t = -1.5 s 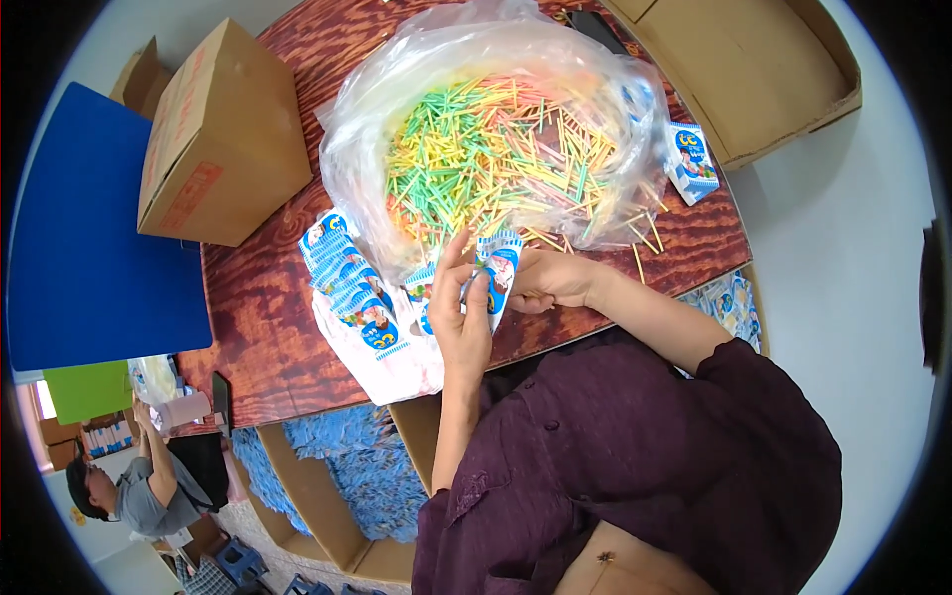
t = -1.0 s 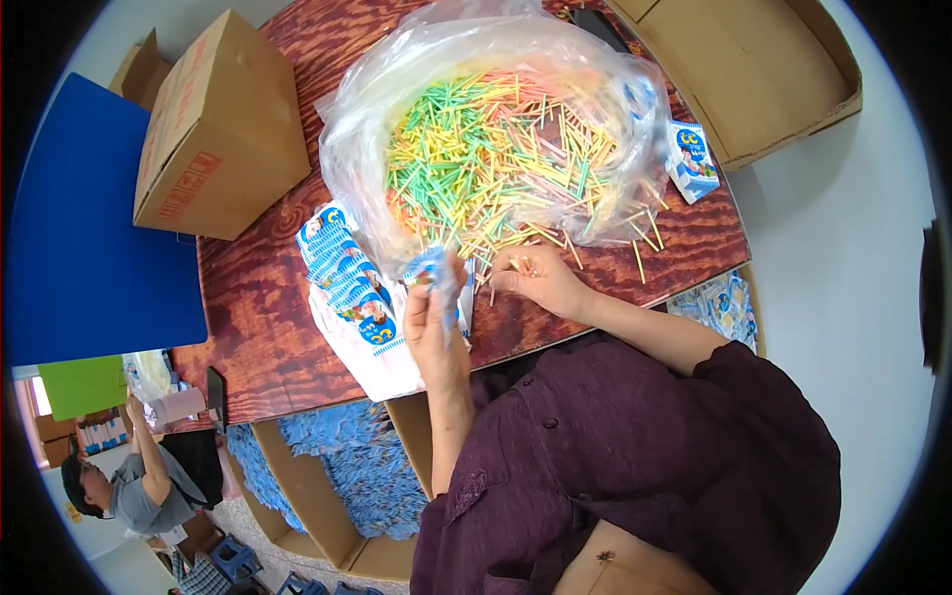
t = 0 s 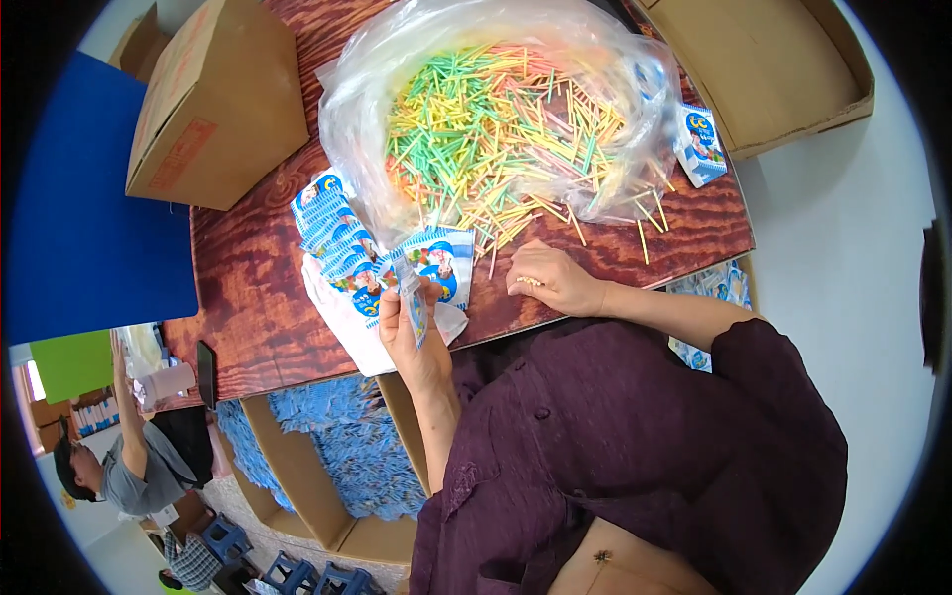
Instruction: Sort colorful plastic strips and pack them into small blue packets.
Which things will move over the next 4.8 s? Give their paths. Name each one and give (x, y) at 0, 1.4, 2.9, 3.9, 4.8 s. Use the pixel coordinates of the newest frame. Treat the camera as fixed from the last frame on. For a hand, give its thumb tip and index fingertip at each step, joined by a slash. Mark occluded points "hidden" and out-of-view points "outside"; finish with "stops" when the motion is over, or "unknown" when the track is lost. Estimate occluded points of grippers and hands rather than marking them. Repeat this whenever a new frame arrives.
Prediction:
small blue and white packet: (412, 299) (417, 299) (495, 290) (496, 299) (536, 267)
bunch of yellow and orange plastic strips: (530, 281) (524, 243) (512, 225) hidden hidden
left hand: (401, 301)/(404, 285) (405, 298)/(411, 283) (477, 297)/(478, 286) (476, 292)/(473, 280) (477, 296)/(442, 258)
right hand: (513, 289)/(516, 288) (501, 258)/(507, 256) (499, 167)/(478, 188) (482, 294)/(451, 258) (539, 220)/(537, 216)

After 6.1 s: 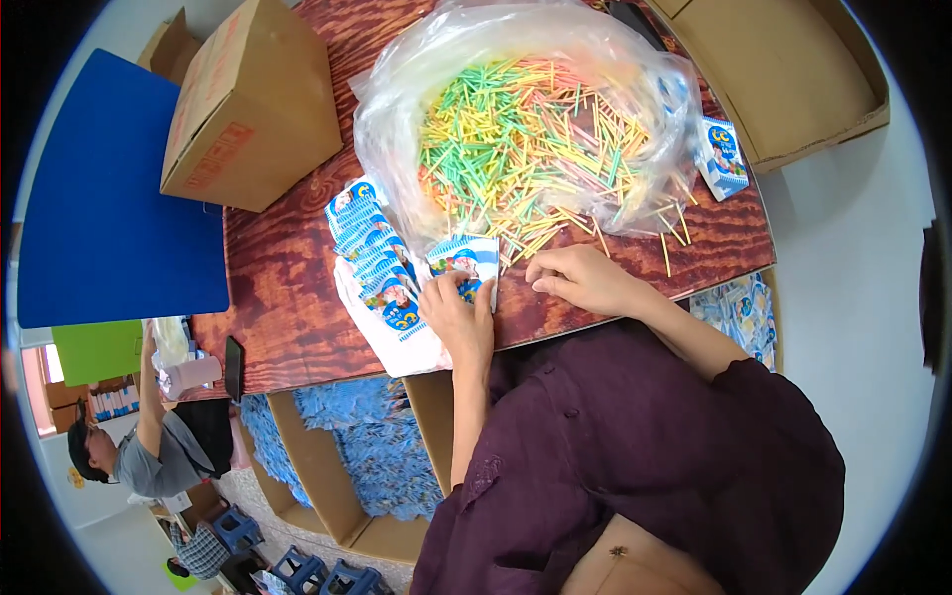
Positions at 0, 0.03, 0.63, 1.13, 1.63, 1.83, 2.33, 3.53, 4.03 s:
small blue and white packet: (464, 268) (464, 268) (481, 282) (508, 303) (515, 276) (505, 275) (500, 283) (479, 281) (488, 268)
bunch of mostly yellow plastic strips: hidden hidden hidden hidden hidden hidden hidden (544, 145) (568, 164)
left hand: (485, 285)/(465, 278) (486, 285)/(466, 279) (475, 297)/(475, 295) (490, 307)/(482, 302) (493, 281)/(498, 285) (486, 278)/(488, 285) (487, 284)/(489, 287) (459, 284)/(462, 280) (462, 278)/(463, 274)
right hand: (542, 286)/(539, 281) (542, 286)/(539, 281) (525, 279)/(524, 286) (513, 294)/(519, 288) (535, 243)/(547, 244) (566, 169)/(580, 169) (517, 143)/(543, 127) (547, 114)/(537, 109) (553, 124)/(541, 125)

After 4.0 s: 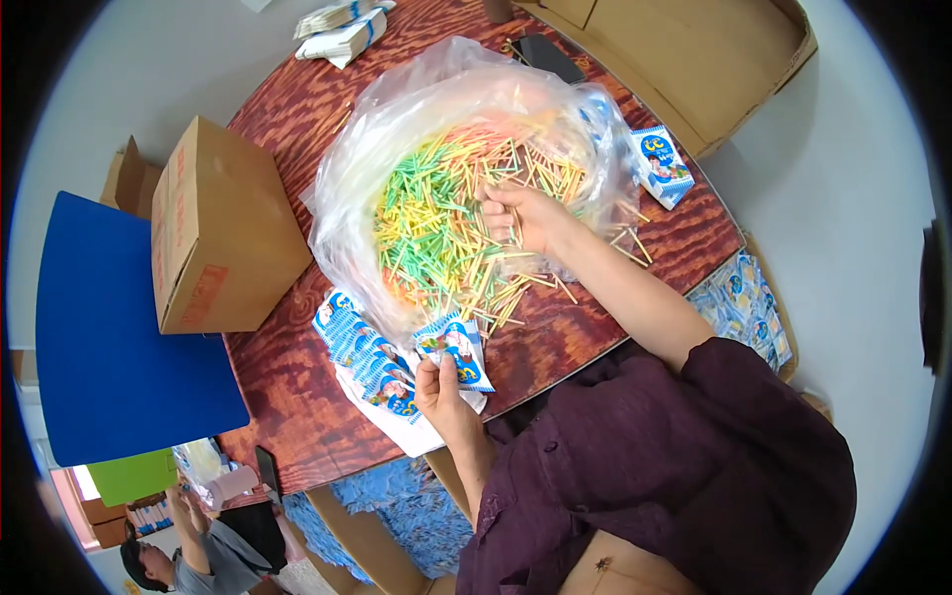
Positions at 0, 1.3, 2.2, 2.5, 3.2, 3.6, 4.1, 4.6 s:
small blue and white packet: (458, 354) (428, 348) (440, 355) (446, 354) (485, 353) (490, 349) (511, 343) (512, 353)
bunch of mostly yellow plastic strips: (512, 223) (532, 328) (542, 323) (540, 275) (539, 299) (537, 288) (508, 280) (499, 324)
left hand: (444, 359)/(444, 356) (413, 358)/(415, 353) (424, 365)/(426, 360) (433, 358)/(438, 353) (471, 349)/(470, 344) (480, 352)/(482, 357) (497, 354)/(492, 353) (500, 350)/(499, 339)
right hand: (487, 189)/(477, 194) (510, 340)/(515, 330) (520, 329)/(521, 326) (530, 280)/(535, 273) (515, 272)/(508, 279) (517, 286)/(514, 296) (487, 235)/(473, 257) (485, 296)/(478, 320)

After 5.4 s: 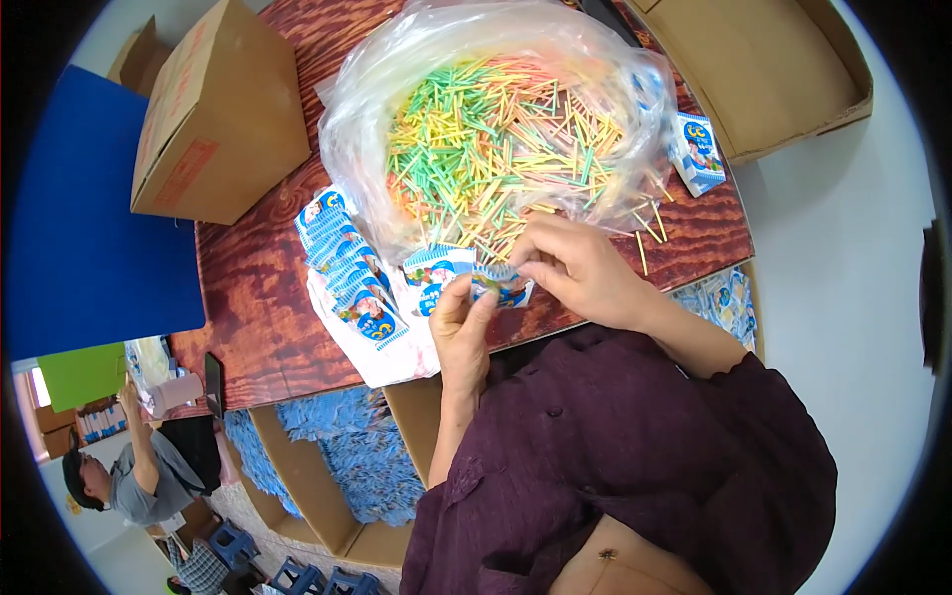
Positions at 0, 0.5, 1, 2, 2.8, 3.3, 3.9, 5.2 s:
small blue and white packet: (501, 286) (468, 314) (368, 319) (376, 327) stops
small blue and white packet: (433, 275) (433, 275) (433, 275) (458, 285) (482, 300) (497, 276) (481, 283) (476, 280)
left hand: (496, 297)/(491, 275) (452, 310)/(454, 300) (367, 306)/(350, 308) (447, 301)/(445, 301) (474, 294)/(465, 296) (480, 285)/(480, 289) (464, 291)/(462, 295) (461, 290)/(458, 294)
right hand: (527, 273)/(519, 257) (498, 305)/(492, 298) (515, 293)/(507, 289) (484, 292)/(487, 286) (492, 277)/(499, 270) (513, 226)/(520, 230) (528, 134)/(528, 128) (527, 75)/(512, 61)

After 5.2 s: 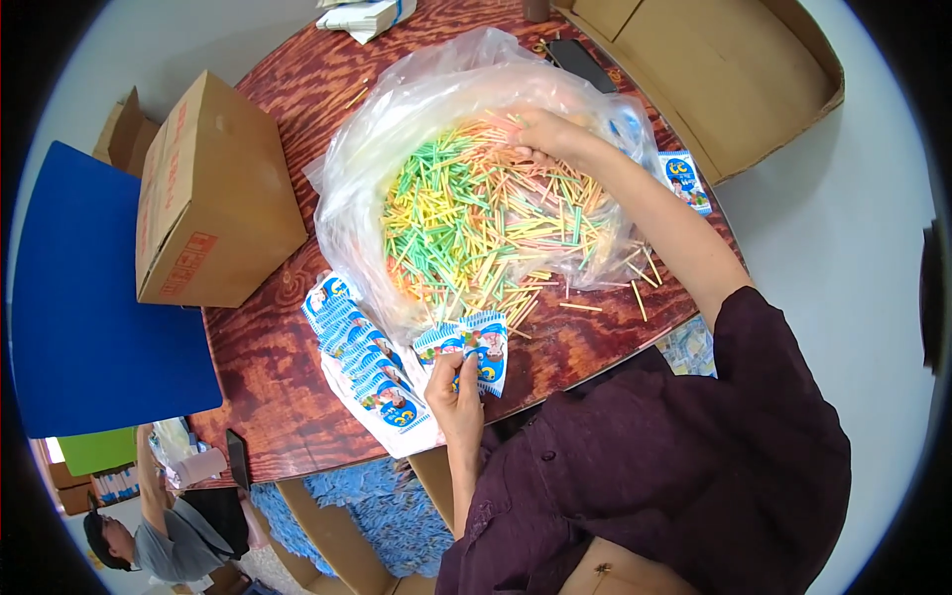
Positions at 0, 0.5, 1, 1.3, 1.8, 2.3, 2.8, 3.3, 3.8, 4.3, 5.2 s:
small blue and white packet: (485, 351) (470, 338) (470, 318) (500, 258) (443, 312) (441, 345) (493, 360) (525, 363) (531, 365) (534, 363) (512, 366)
bunch of mostly pink plastic strips: (507, 137) (544, 186) (556, 190) (531, 320) (554, 317) (558, 340) (551, 316) (539, 316) (542, 320) (546, 318) hidden
left hand: (471, 359)/(469, 364) (462, 343)/(465, 341) (464, 324)/(467, 317) (476, 267)/(483, 259) (442, 326)/(452, 318) (443, 359)/(452, 354) (475, 367)/(477, 362) (506, 369)/(505, 363) (511, 371)/(511, 363) (513, 368)/(512, 360) (498, 364)/(503, 356)
right hand: (508, 136)/(492, 122) (525, 171)/(524, 188) (539, 175)/(543, 192) (528, 298)/(535, 314) (530, 335)/(534, 338) (532, 353)/(536, 348) (540, 300)/(533, 316) (531, 256)/(506, 287) (530, 266)/(508, 291) (543, 265)/(525, 288) (509, 386)/(480, 349)

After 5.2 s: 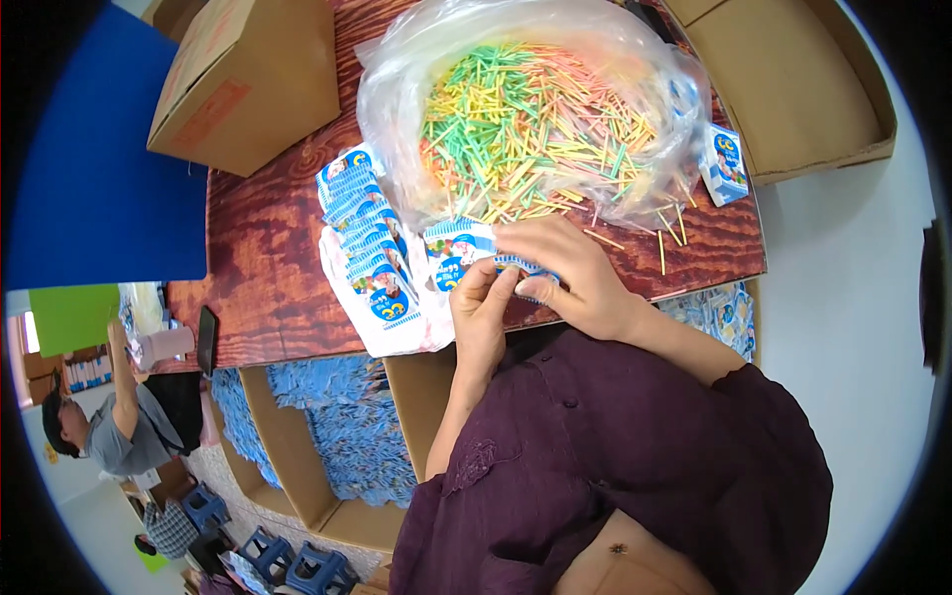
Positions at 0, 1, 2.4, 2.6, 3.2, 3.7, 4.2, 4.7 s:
small blue and white packet: (524, 275) (394, 314) (378, 267) (368, 260) (378, 272) stops
small blue and white packet: (454, 253) (454, 253) (454, 253) (454, 253) (454, 253) (450, 258) (461, 253) (505, 237)
left hand: (510, 270)/(517, 263) (465, 262)/(449, 259) (409, 278)/(344, 262) (400, 266)/(332, 254) (451, 280)/(426, 268) (448, 276)/(440, 278) (460, 269)/(440, 254) (475, 245)/(476, 253)
right hand: (521, 288)/(500, 241) (530, 259)/(518, 254) (384, 228)/(383, 218) (362, 213)/(365, 211) (449, 229)/(443, 213) (457, 231)/(459, 216) (464, 252)/(467, 243) (508, 207)/(518, 206)

